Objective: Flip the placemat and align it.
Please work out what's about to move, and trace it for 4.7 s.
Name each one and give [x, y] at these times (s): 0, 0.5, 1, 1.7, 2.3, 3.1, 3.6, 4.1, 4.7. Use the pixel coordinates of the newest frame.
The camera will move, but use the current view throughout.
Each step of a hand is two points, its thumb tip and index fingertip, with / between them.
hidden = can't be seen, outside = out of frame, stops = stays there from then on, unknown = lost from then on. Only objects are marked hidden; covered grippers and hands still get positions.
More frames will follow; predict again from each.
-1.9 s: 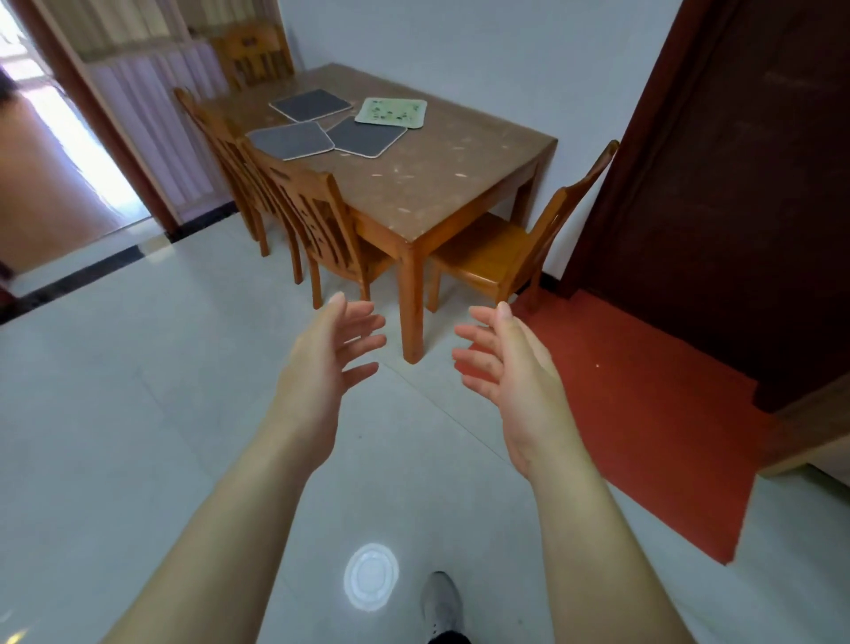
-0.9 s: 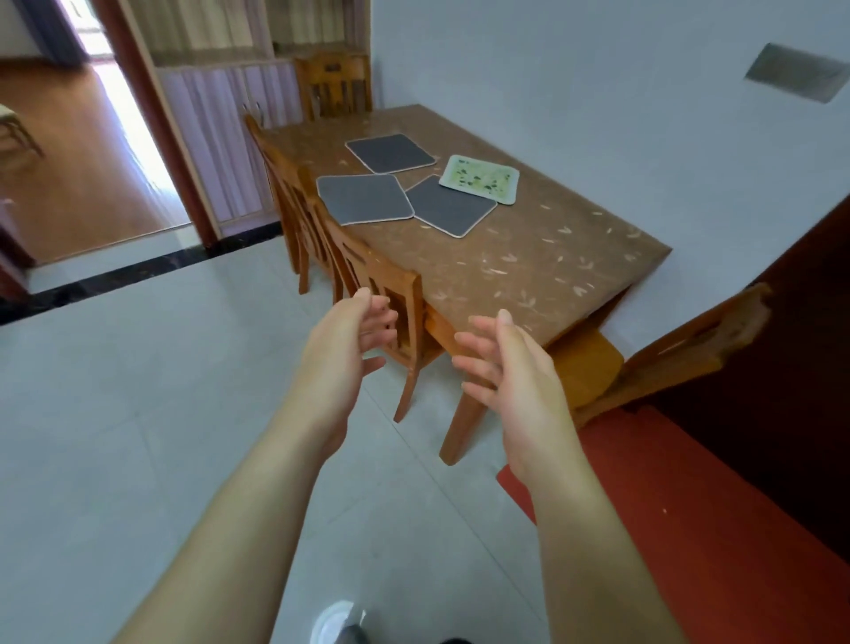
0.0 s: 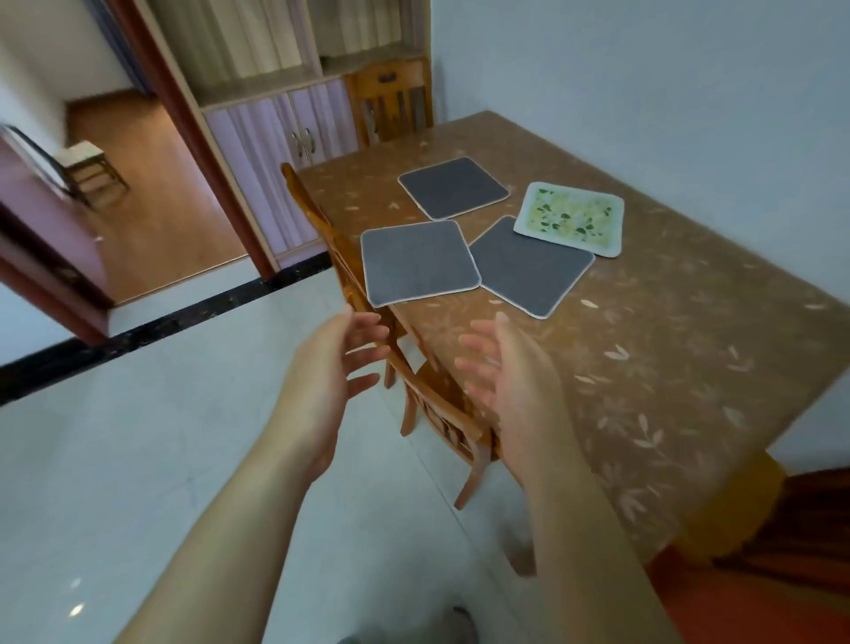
left hand: [340, 305]/[382, 317] [226, 210]/[264, 225] [238, 170]/[266, 184] [385, 124]/[400, 146] [462, 160]/[466, 182] [396, 208]/[398, 214] [366, 229]/[387, 236] stops
right hand: [494, 317]/[471, 325] [347, 236]/[335, 246] [335, 195]/[325, 206] [462, 168]/[447, 174] [500, 207]/[486, 212] [415, 216]/[408, 220] [376, 215]/[393, 225] [363, 232]/[390, 235] [362, 230]/[387, 232]

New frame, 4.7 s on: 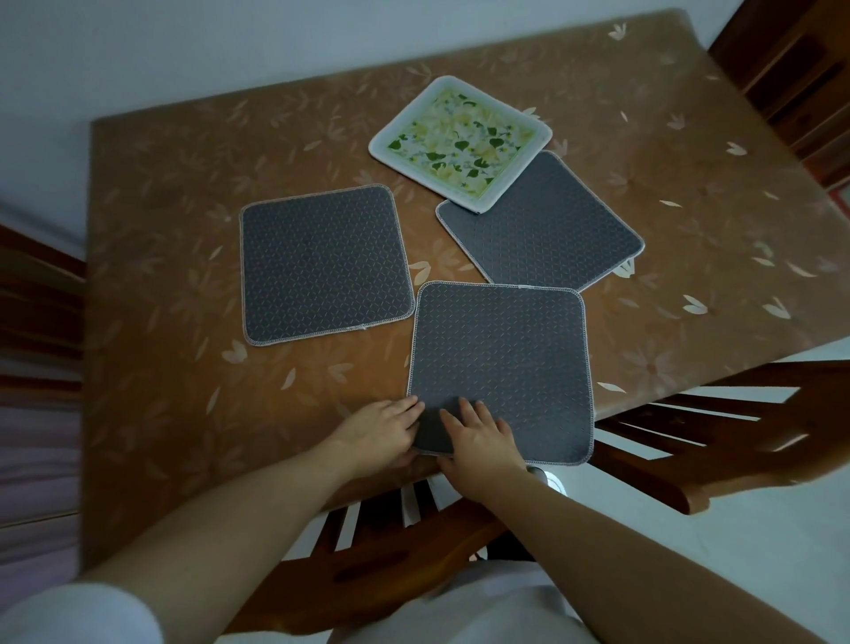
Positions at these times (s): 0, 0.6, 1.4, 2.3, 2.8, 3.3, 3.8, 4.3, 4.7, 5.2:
pink floral placemat with gray back: [502, 368] [500, 366] [498, 364] [473, 353] [341, 400] [280, 370] [411, 320] [456, 311] [448, 316] [431, 335]
left hand: [421, 440]/[421, 411] [418, 433]/[421, 409] [409, 431]/[415, 413] [335, 394]/[333, 358] [185, 376]/[174, 335] [181, 309]/[181, 267] [315, 286]/[318, 248] [369, 306]/[362, 282] [336, 322]/[348, 344] [322, 348]/[354, 373]
right hand: [441, 448]/[443, 401] [434, 454]/[440, 410] [436, 440]/[438, 415] [380, 390]/[382, 403] [218, 397]/[213, 413] [266, 277]/[257, 282] [483, 236]/[476, 236] [527, 272]/[537, 248] [538, 300]/[518, 324] [516, 315]/[499, 339]

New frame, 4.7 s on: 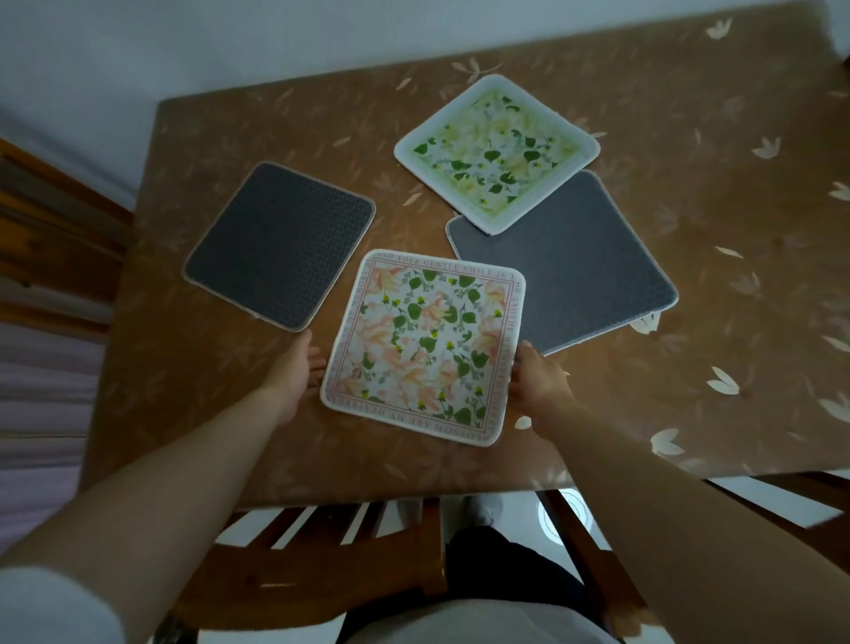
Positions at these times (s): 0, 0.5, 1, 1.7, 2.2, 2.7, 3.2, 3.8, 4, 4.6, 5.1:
pink floral placemat with gray back: [426, 343] [404, 360] [373, 367] [307, 382] [311, 386] stops
left hand: [310, 331]/[325, 352] [289, 355]/[321, 383] [256, 371]/[288, 400] [192, 397]/[224, 416] [195, 399]/[224, 428] [189, 401]/[222, 430] [182, 406]/[217, 434] [107, 431]/[174, 441] [43, 463]/[120, 463] outside outside
right hand: [520, 346]/[496, 366] [488, 359]/[469, 380] [460, 367]/[442, 378] [385, 363]/[370, 385] [390, 371]/[377, 397] [397, 381]/[387, 404] [394, 385]/[385, 407] [328, 387]/[310, 402] [246, 403]/[232, 416] outside outside

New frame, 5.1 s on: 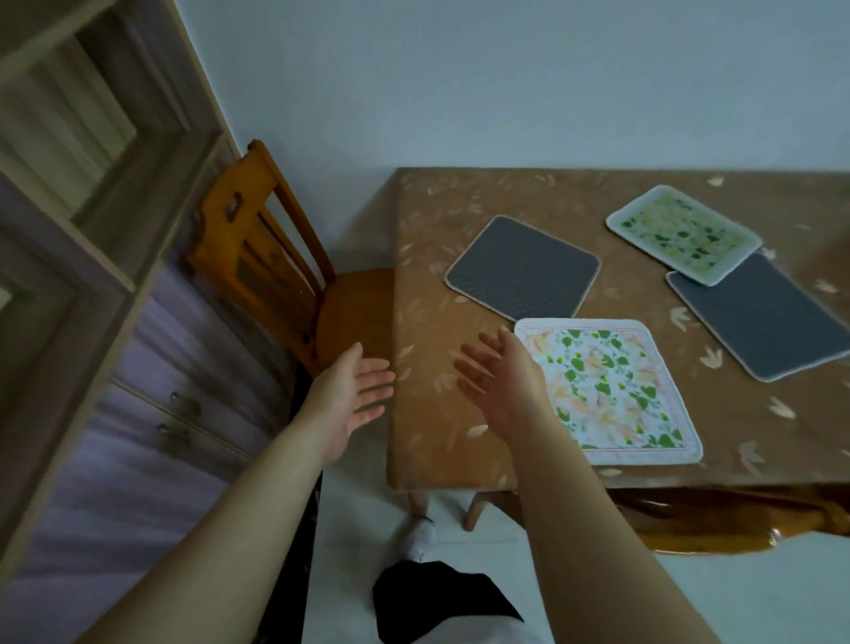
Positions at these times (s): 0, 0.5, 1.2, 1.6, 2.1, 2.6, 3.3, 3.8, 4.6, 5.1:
"BEAUTIFUL" wildflower placemat with gray back: [523, 271] [523, 271] [523, 271] [523, 271] [525, 267] [501, 253] [499, 189] [488, 252] [477, 255] [477, 255]
left hand: [359, 347]/[390, 365] [458, 235]/[472, 261] [501, 254]/[498, 273] [454, 282]/[470, 279] [453, 275]/[461, 281] [433, 252]/[424, 256] [509, 130]/[512, 139] [432, 210]/[432, 212] [446, 202]/[442, 215] [459, 206]/[453, 221]
right hand: [498, 332]/[473, 337] [539, 272]/[517, 271] [534, 314]/[518, 307] [507, 311]/[494, 303] [504, 304]/[489, 298] [513, 303]/[499, 300] [550, 273]/[539, 265] [529, 265]/[515, 258] [497, 290]/[481, 286] [487, 309]/[471, 311]

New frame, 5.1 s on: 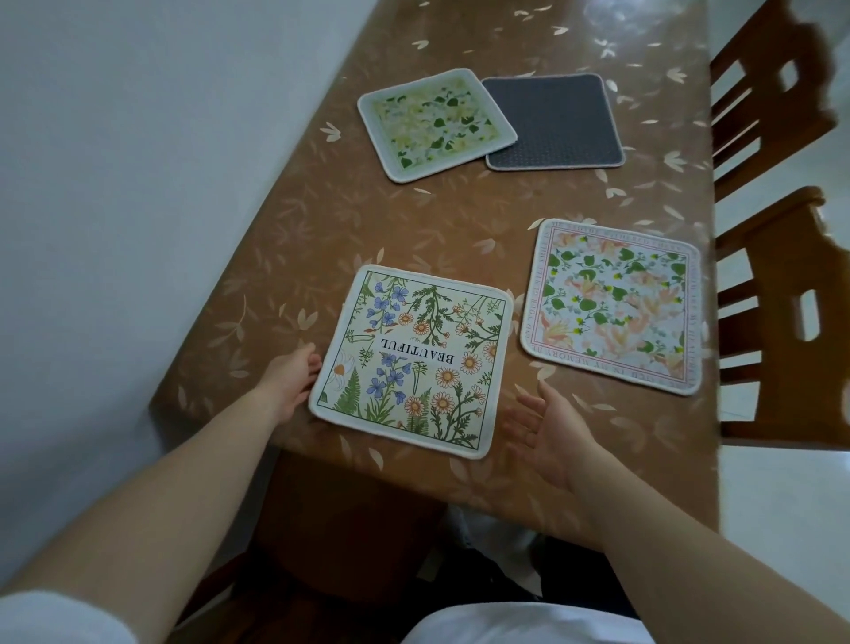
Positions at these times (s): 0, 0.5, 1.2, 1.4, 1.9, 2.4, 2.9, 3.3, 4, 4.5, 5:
"BEAUTIFUL" wildflower placemat with gray back: [416, 355] [415, 355] [404, 363] [402, 364] [396, 364] [419, 355] [435, 323] [428, 285] [372, 361] stops
left hand: [314, 346]/[322, 361] [316, 382]/[317, 379] [333, 322]/[328, 320] [369, 291]/[362, 279] [459, 280]/[468, 274] [421, 252]/[423, 251] [367, 230]/[368, 227] [311, 211]/[319, 204] [267, 402]/[262, 397] [258, 376]/[265, 402] [269, 324]/[289, 355]
right hand: [532, 382]/[509, 398] [520, 380]/[490, 399] [541, 384]/[511, 399] [538, 397]/[518, 410] [503, 407]/[503, 403] [531, 344]/[528, 343] [509, 333]/[508, 330] [493, 330]/[486, 337] [442, 265]/[443, 281] [476, 352]/[456, 386] [466, 358]/[448, 389]

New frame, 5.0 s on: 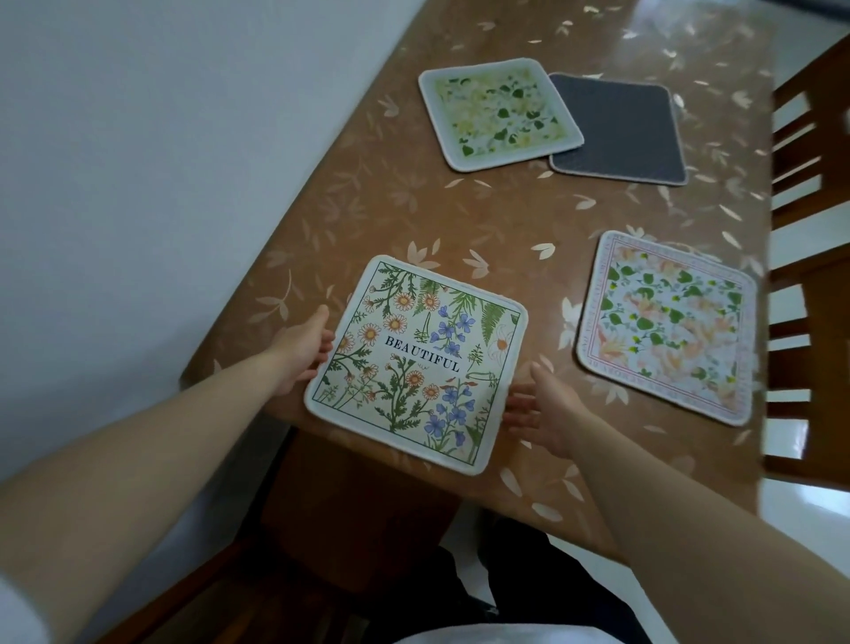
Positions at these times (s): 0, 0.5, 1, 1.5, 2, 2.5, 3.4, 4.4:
"BEAUTIFUL" wildflower placemat with gray back: [421, 357] [418, 357] [413, 353] [410, 355] [410, 354] [406, 347] stops
left hand: [327, 308]/[337, 341] [317, 330]/[324, 345] [320, 345]/[316, 345] [314, 348]/[311, 348] [306, 349]/[311, 357] [303, 338]/[308, 353] [443, 394]/[438, 402] outside
right hand: [529, 367]/[505, 396] [504, 397]/[505, 398] [499, 386]/[501, 391] [495, 388]/[498, 391] [496, 395]/[498, 397] [508, 391]/[501, 397] [585, 423]/[573, 430] outside

